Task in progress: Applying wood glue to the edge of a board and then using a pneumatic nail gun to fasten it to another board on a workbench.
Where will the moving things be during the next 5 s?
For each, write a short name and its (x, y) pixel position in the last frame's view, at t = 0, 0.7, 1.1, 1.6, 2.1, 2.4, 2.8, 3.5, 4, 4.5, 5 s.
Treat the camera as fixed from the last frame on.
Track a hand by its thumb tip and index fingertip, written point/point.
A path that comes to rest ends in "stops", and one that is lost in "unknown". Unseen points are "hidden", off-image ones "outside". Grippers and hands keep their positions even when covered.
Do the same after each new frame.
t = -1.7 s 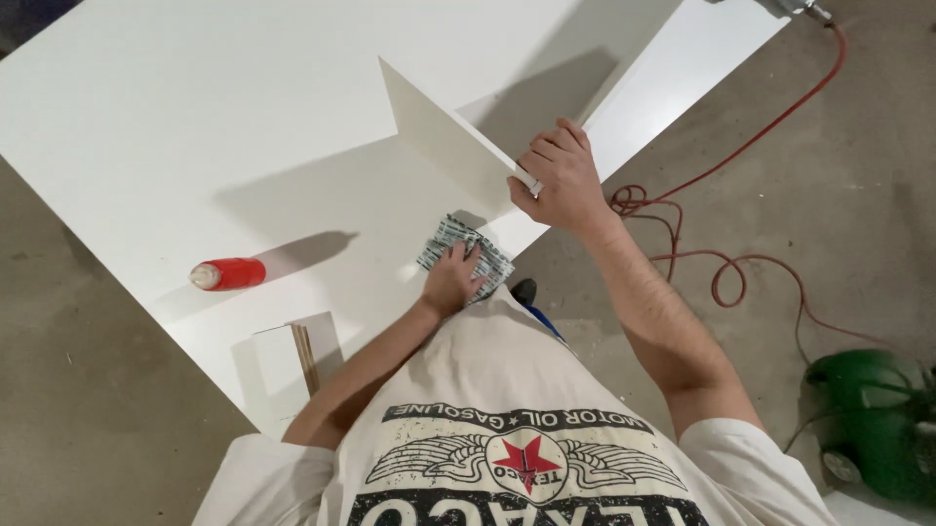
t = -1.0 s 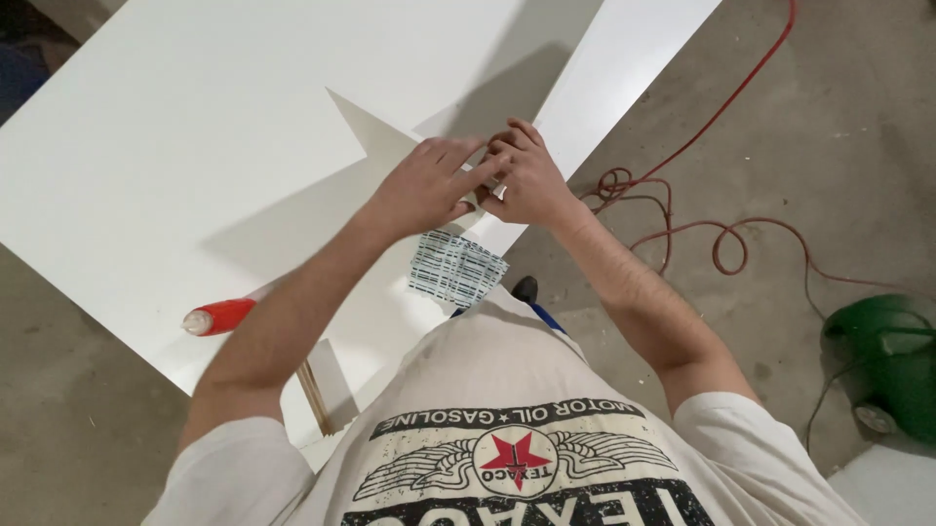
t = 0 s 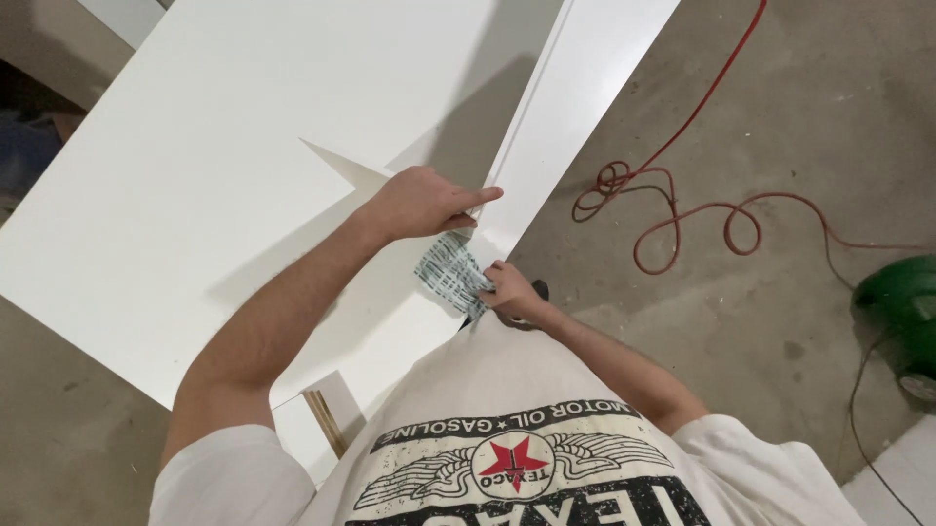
green and white patterned cloth: (452, 273) (524, 180) (530, 177) (526, 185) (529, 189) (530, 196) stops
left hand: (472, 221)/(499, 194) (470, 224)/(480, 209) (475, 224)/(475, 209) (475, 222)/(477, 208) (472, 221)/(473, 206) (471, 220)/(469, 205) (471, 218)/(470, 203) (470, 222)/(475, 208) stops
right hand: (478, 294)/(487, 281) (507, 217)/(508, 208) (499, 217)/(504, 215) (489, 234)/(487, 221) (485, 239)/(479, 216) (484, 242)/(478, 220) (483, 243)/(481, 220) (498, 226)/(498, 210) (459, 243)/(475, 225) (462, 240)/(474, 239) (463, 240)/(476, 239)

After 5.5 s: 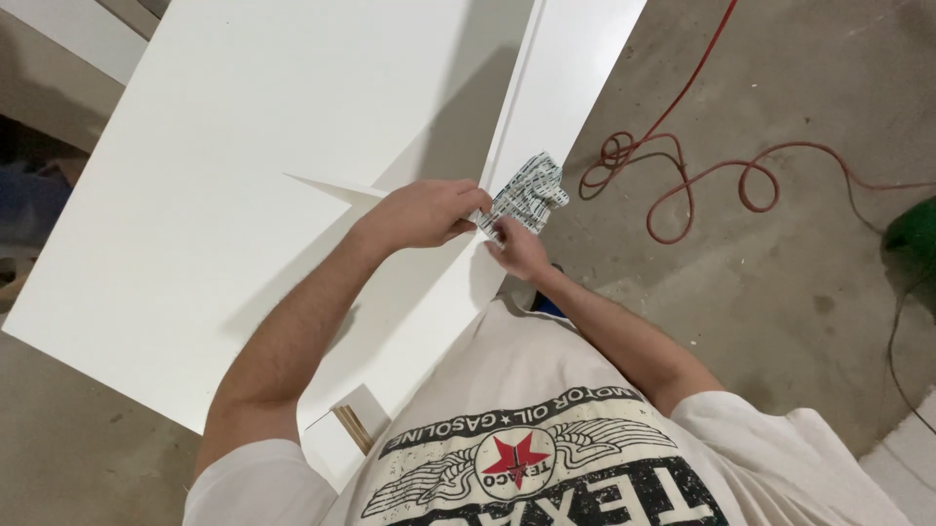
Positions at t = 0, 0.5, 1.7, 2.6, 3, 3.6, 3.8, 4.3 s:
green and white patterned cloth: (526, 196) (521, 205) (532, 201) (524, 223) (525, 207) (525, 207) (524, 192) (524, 217)
left hand: (471, 230)/(479, 211) (469, 226)/(476, 211) (472, 226)/(475, 209) (474, 237)/(480, 207) (488, 246)/(495, 202) (505, 227)/(490, 250) (560, 216)/(538, 198) (525, 238)/(524, 215)
right hand: (486, 245)/(494, 230) (505, 243)/(506, 235) (492, 226)/(467, 214) (523, 227)/(508, 201) (570, 214)/(565, 228) outside outside outside

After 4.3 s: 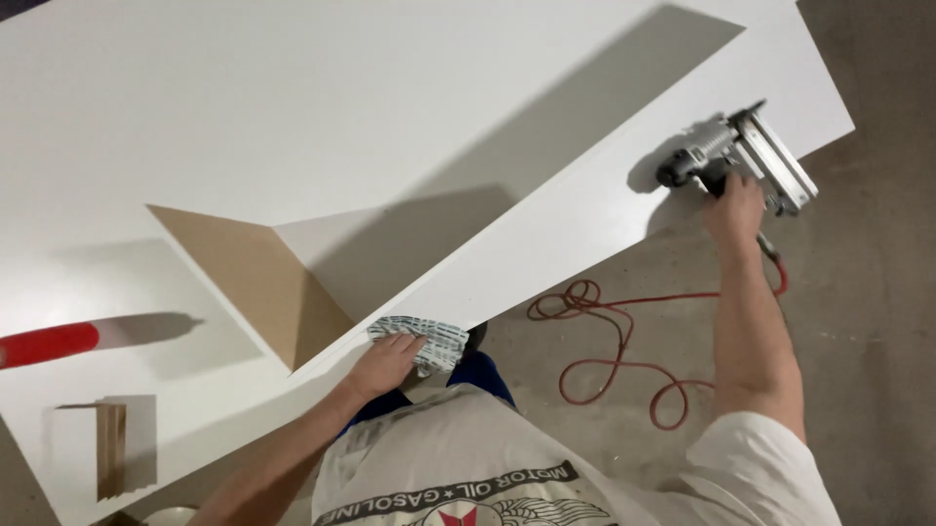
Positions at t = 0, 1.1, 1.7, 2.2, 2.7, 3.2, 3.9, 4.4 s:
silver and black pneumatic nail gun: (731, 158) (430, 420) (421, 412) (411, 410) (400, 408) (392, 410) (387, 413) (384, 408)
left hand: (410, 358)/(424, 338) (231, 334)/(262, 289) (239, 280)/(249, 266) (237, 353)/(297, 310) (285, 367)/(331, 358) (293, 360)/(334, 360) stops
right hand: (716, 198)/(727, 183) (388, 490)/(359, 523) (385, 478)/(357, 517) (374, 475)/(339, 511) (370, 472)/(333, 506) (362, 477)/(325, 514) (350, 486)/(330, 516) (345, 480)/(325, 505)

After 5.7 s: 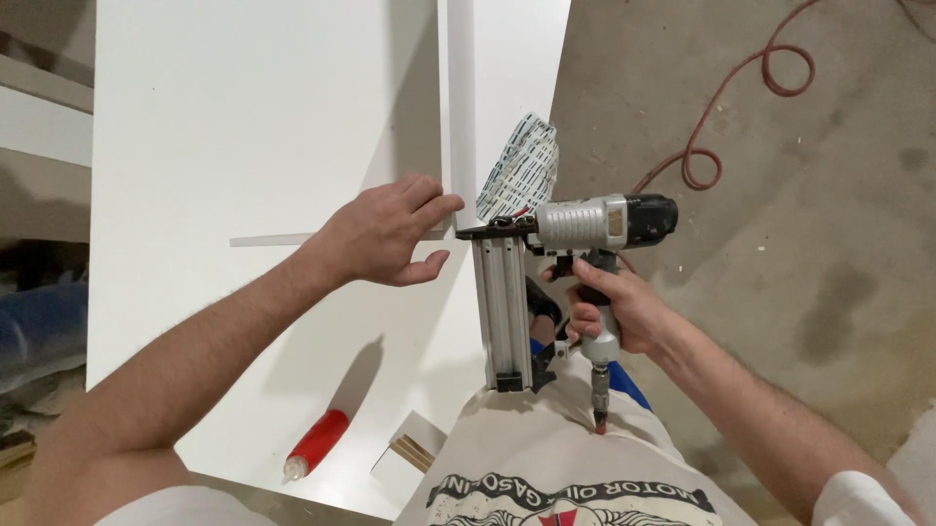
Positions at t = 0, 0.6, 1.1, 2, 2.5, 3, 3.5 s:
silver and black pneumatic nail gun: (559, 247) (558, 247) (565, 249) (721, 255) (721, 146) outside outside
left hand: (444, 256)/(457, 206) (443, 255)/(454, 207) (441, 255)/(455, 206) (448, 258)/(400, 185) (489, 316)/(475, 338) (416, 306)/(410, 303) (592, 169)/(589, 153)
right hand: (577, 262)/(547, 277) (570, 259)/(559, 282) (579, 254)/(589, 285) (708, 265)/(714, 315) (721, 200)/(712, 157) (650, 23)/outside outside

